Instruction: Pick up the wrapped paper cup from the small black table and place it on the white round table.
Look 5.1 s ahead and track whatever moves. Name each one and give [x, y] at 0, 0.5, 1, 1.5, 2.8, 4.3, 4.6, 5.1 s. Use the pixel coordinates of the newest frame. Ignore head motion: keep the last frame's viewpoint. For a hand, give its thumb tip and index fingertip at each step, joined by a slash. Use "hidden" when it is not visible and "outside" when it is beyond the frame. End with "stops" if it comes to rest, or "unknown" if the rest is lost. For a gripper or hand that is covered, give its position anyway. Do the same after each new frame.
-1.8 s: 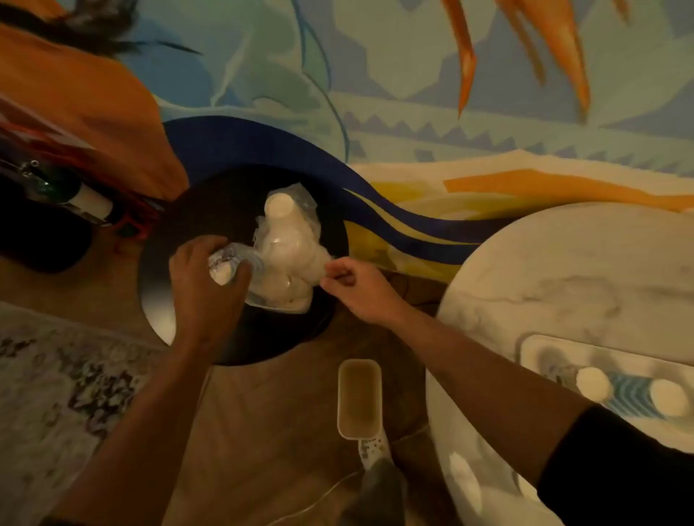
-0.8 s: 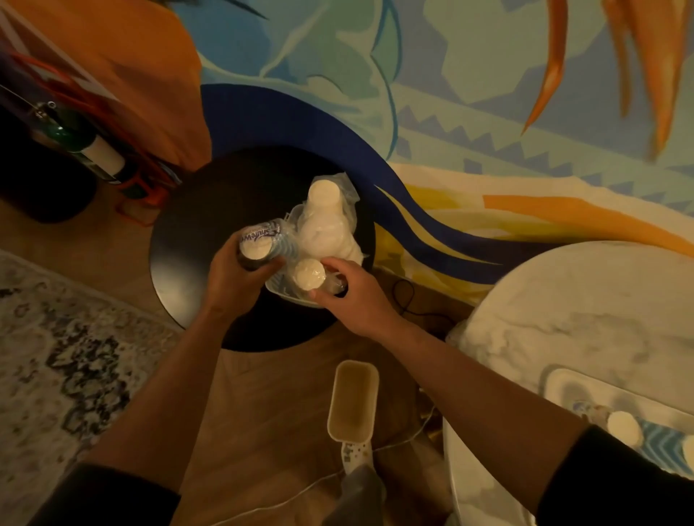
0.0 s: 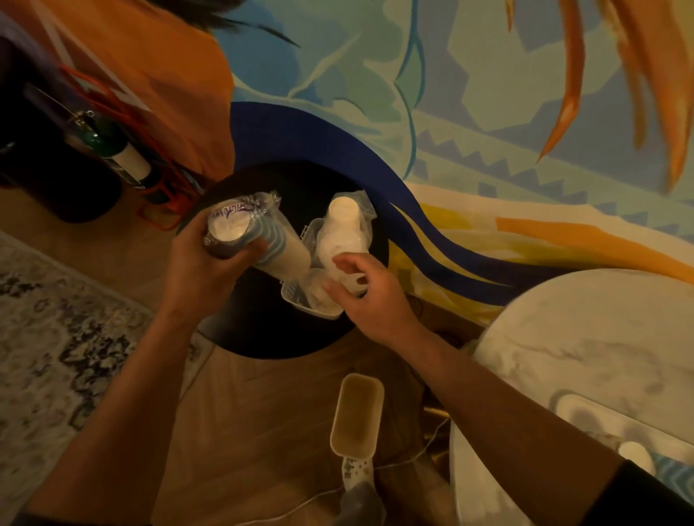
wrapped stack of blue-striped paper cups: [260, 236] [264, 189] [400, 236] [581, 398] outside outside outside outside
left hand: [263, 243]/[244, 211] [267, 188]/[237, 138] [445, 244]/[426, 189] outside outside outside outside [374, 379]/[360, 346]
right hand: [327, 280]/[336, 258] [318, 274]/[342, 217] [421, 320]/[447, 261] [592, 509]/[623, 440] outside outside outside [589, 496]/[571, 454]

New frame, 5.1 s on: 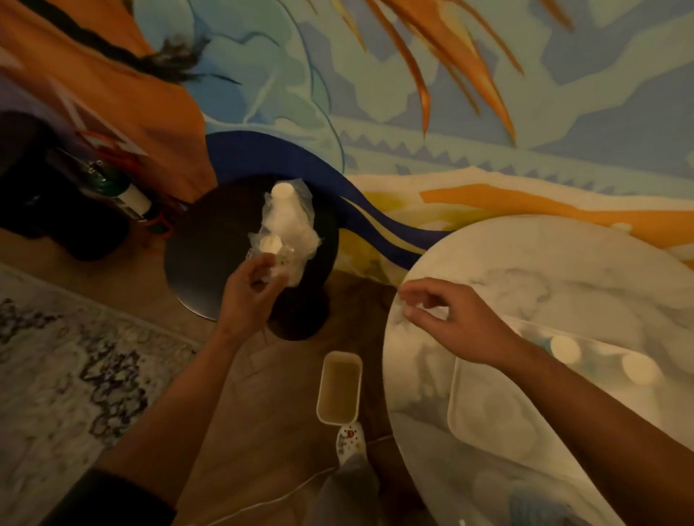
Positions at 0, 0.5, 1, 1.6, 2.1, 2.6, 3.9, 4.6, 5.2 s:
wrapped stack of translucent cups: [291, 226] [291, 226] [292, 227] [290, 225] [288, 220] [310, 205] [638, 446] outside outside
left hand: [284, 276]/[276, 260] [272, 227]/[254, 210] [276, 215]/[278, 219] [279, 217]/[275, 217] [277, 210]/[278, 209] [300, 195]/[299, 194] [617, 418]/[597, 412] [615, 512]/[596, 491] [595, 480]/[586, 464]
right hand: [404, 310]/[397, 290] [309, 238]/[321, 214] [288, 209]/[307, 219] [284, 214]/[304, 221] [289, 213]/[299, 214] [310, 198]/[313, 204] [689, 464]/[629, 423] outside/[627, 509] outside/[642, 496]

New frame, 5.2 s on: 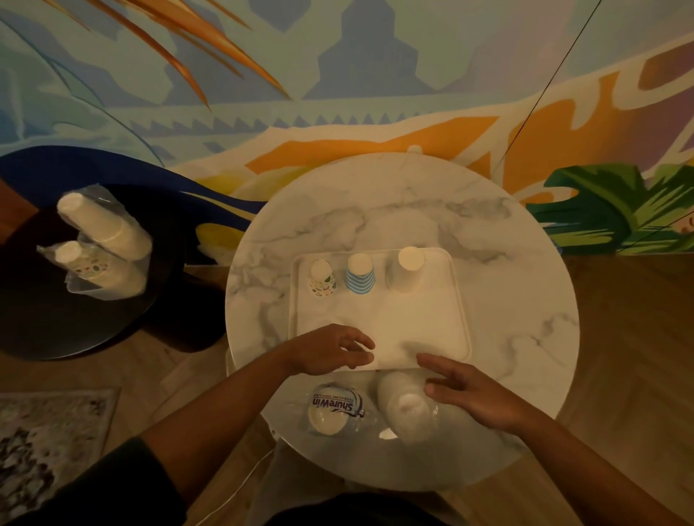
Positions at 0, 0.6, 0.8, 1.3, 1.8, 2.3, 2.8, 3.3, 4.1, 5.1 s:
wrapped stack of translucent cups: [407, 403] [394, 397] [391, 403] [388, 408] stops
wrapped stack of floral paper cups: [92, 265] [92, 265] [92, 265] [92, 265] [92, 265] [92, 265] [92, 265] [86, 260] [31, 231] [247, 196]
left hand: [373, 358]/[375, 349] [342, 350]/[349, 343] [332, 351]/[340, 345] [323, 354]/[332, 347] [277, 337]/[285, 329] [139, 302]/[141, 290] [57, 262]/[24, 250] [87, 255]/[78, 240] [13, 223]/[7, 208] [241, 181]/[235, 157]
right hand: [425, 389]/[417, 355] [415, 376]/[401, 379] [413, 386]/[399, 383] [413, 387]/[406, 379] [389, 340]/[391, 325] [227, 291]/[230, 268] [93, 263]/[108, 241] [77, 266]/[90, 247] [71, 225]/[95, 236] [235, 221]/[238, 165]

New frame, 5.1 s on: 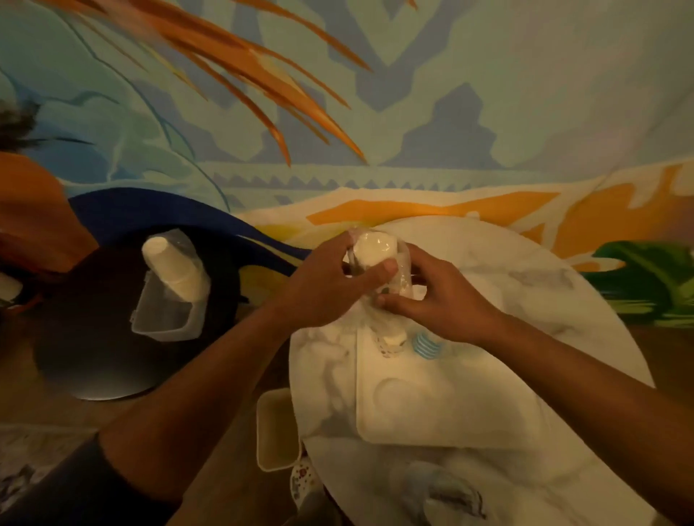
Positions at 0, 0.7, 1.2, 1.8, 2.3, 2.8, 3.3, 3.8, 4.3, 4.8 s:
wrapped stack of floral paper cups: [382, 273] [534, 414] [562, 483] [581, 498] [576, 507] stops
wrapped stack of white paper cups: [176, 268] [176, 268] [176, 268] [176, 268] [176, 268] [176, 268] [176, 268] [176, 268] [177, 265] [136, 240]
left hand: [390, 263]/[387, 241] [512, 463]/[490, 404] [485, 483]/[491, 470] [483, 479]/[489, 466] [481, 473]/[487, 454] [408, 411]/[412, 394] [206, 315]/[202, 302] [151, 256]/[126, 243] [172, 251]/[157, 238] [122, 222]/[106, 203]
right hand: [376, 299]/[377, 244] [547, 452]/[532, 387] [572, 518]/[555, 453] [593, 519]/[573, 470] outside/[571, 471] [514, 417]/[496, 368] [312, 315]/[305, 290] [197, 267]/[206, 239] [189, 274]/[196, 252] [153, 274]/[173, 233]

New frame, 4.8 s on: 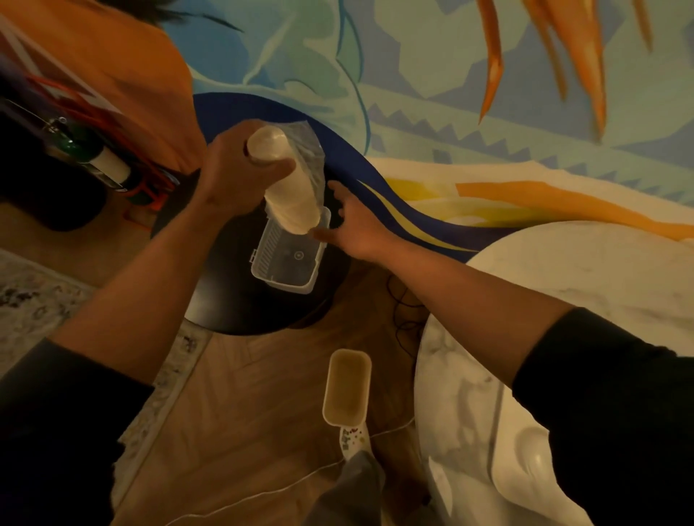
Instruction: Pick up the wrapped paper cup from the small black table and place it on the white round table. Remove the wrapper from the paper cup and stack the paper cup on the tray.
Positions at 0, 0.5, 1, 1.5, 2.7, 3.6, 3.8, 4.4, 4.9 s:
wrapped stack of white paper cups: [286, 180] [373, 224] [671, 375] outside outside outside stops
white rectangular tray: [575, 450] [575, 450] [575, 450] [575, 450] [575, 450] [575, 450] [575, 450] [602, 447] [605, 439]
left hand: [290, 162]/[273, 129] [393, 204]/[384, 162] outside/[692, 337] outside outside outside outside [586, 460]/[521, 404] [596, 448]/[519, 385]
right hand: [305, 233]/[327, 181] [364, 256]/[378, 193] [671, 447]/[674, 331] outside outside outside outside outside outside

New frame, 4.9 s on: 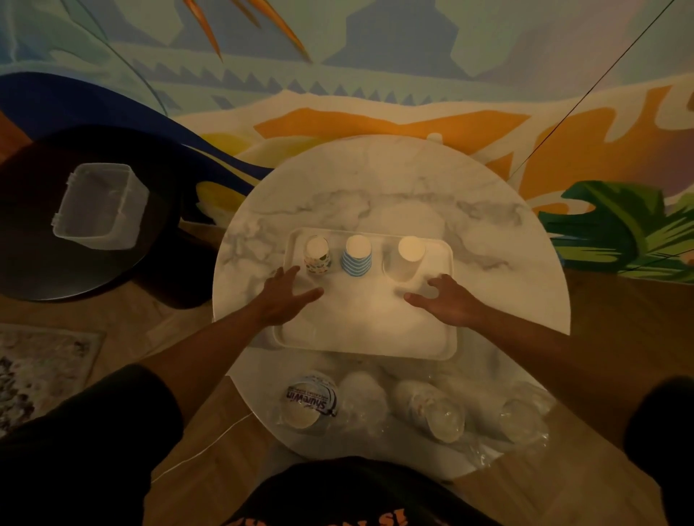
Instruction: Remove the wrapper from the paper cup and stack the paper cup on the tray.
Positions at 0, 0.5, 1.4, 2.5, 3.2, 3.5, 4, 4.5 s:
wrapped stack of blue-striped paper cups: [309, 398] [309, 398] [309, 398] [269, 330] [296, 307] [297, 302] [288, 297] [291, 295]
white rectangular tray: [365, 294] [369, 269] [373, 263] stops
left hand: [323, 289]/[294, 269] [323, 265]/[301, 245] [306, 310]/[309, 287] [260, 323]/[256, 287] [241, 276]/[252, 254] [242, 280]/[244, 258] [223, 282]/[228, 267] [228, 287]/[233, 273]
right hand: [404, 293]/[430, 276] [405, 272]/[430, 262] [413, 295]/[417, 272] [318, 360]/[328, 316] [323, 363]/[333, 309] [323, 345]/[324, 294] [303, 340]/[309, 263] [316, 322]/[314, 268]

